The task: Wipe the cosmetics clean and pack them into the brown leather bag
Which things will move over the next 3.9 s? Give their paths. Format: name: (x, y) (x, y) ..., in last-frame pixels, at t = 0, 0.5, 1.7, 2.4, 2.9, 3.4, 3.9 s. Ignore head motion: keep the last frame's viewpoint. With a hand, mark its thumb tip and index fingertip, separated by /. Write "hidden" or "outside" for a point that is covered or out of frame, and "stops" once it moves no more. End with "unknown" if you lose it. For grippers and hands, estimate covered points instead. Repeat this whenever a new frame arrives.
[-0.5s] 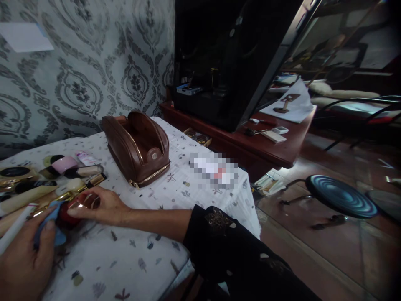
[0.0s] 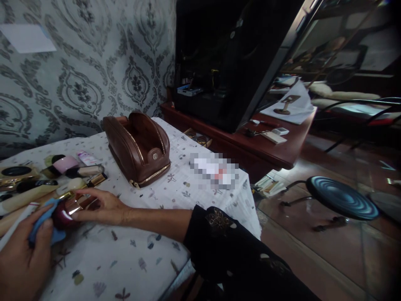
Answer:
dark red jar with rose-gold lid: (73, 210) (75, 211) (66, 210) (121, 112) (131, 122) hidden hidden
right hand: (66, 220)/(68, 195) (63, 217)/(78, 200) (61, 223)/(68, 196) (120, 121)/(128, 97) (132, 131)/(131, 125) (122, 139)/(124, 136) (121, 140)/(125, 136)

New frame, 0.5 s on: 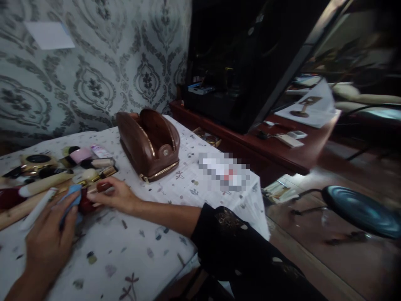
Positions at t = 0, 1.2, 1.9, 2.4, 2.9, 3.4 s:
dark red jar with rose-gold lid: (92, 197) (85, 196) (140, 106) (146, 118) hidden hidden
right hand: (83, 202)/(95, 188) (81, 207)/(87, 183) (139, 115)/(147, 92) (146, 127)/(145, 120) (134, 134)/(137, 131) (134, 135)/(138, 132)

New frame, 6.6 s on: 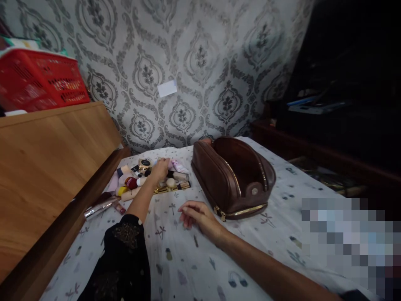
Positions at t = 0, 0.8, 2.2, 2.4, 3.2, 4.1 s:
blue cleaning cloth: hidden (163, 210) (172, 217) (175, 218) (169, 218) (168, 215)
round pink cosmetic bottle: hidden (184, 211) (185, 213) (185, 214) (180, 217) (178, 218)
left hand: (165, 168)/(172, 162) (169, 204)/(169, 195) (183, 227)/(187, 223) (189, 233)/(193, 221) (174, 213)/(177, 202) (178, 219)/(175, 207)
right hand: (180, 208)/(179, 213) (178, 220)/(181, 192) (183, 225)/(183, 195) (185, 228)/(179, 202) (176, 224)/(174, 207) (180, 213)/(176, 206)

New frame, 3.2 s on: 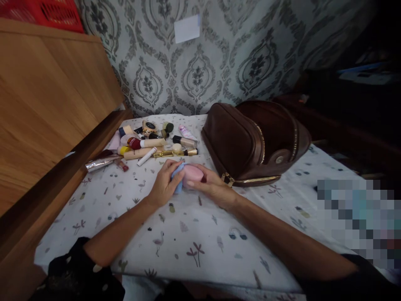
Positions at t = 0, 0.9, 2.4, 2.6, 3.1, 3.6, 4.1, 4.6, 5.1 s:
left hand: (184, 171)/(187, 163) (189, 178)/(187, 165) (188, 177)/(191, 166) (187, 177)/(192, 167) (188, 177)/(192, 166) (188, 177)/(192, 166) (189, 178)/(191, 165) (190, 182)/(196, 176) (191, 180)/(189, 157)
right hand: (186, 181)/(184, 167) (193, 171)/(186, 166) (193, 169)/(189, 169) (193, 169)/(189, 169) (193, 169)/(190, 169) (193, 169)/(190, 169) (192, 171)/(190, 168) (194, 166)/(191, 171) (197, 165)/(193, 166)

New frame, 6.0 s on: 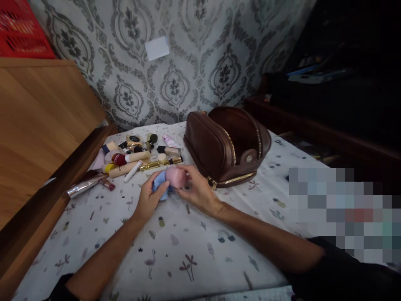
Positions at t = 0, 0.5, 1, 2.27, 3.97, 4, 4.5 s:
blue cleaning cloth: (160, 183) (160, 186) (169, 172) hidden hidden hidden hidden
left hand: (169, 180)/(168, 173) (168, 180)/(166, 177) (170, 159)/(170, 162) (205, 145)/(222, 132) stops
right hand: (176, 186)/(174, 168) (175, 187)/(176, 169) (178, 185)/(178, 163) (205, 136)/(208, 133) unknown

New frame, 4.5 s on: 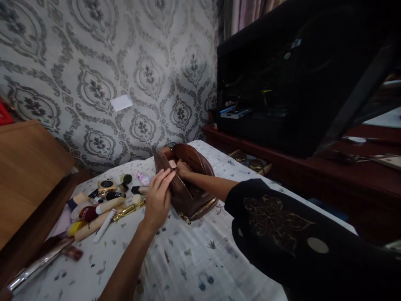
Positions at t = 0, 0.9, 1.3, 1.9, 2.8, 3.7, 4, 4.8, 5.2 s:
blue cleaning cloth: hidden (122, 194) (97, 203) (140, 193) (156, 220) (125, 221) (141, 225) stops
beige foundation bottle with black cap: (141, 190) (141, 190) (141, 190) (145, 190) hidden (145, 228) (149, 215) (147, 219) (153, 227)
left hand: (166, 187)/(176, 172) (123, 202)/(130, 192) (108, 208)/(112, 200) (133, 196)/(142, 184) (150, 222)/(154, 211) (129, 217)/(126, 211) (143, 236)/(137, 206) unknown
right hand: (172, 168)/(175, 165) (173, 165)/(170, 163) (144, 223)/(134, 224) (151, 210)/(148, 207) unknown

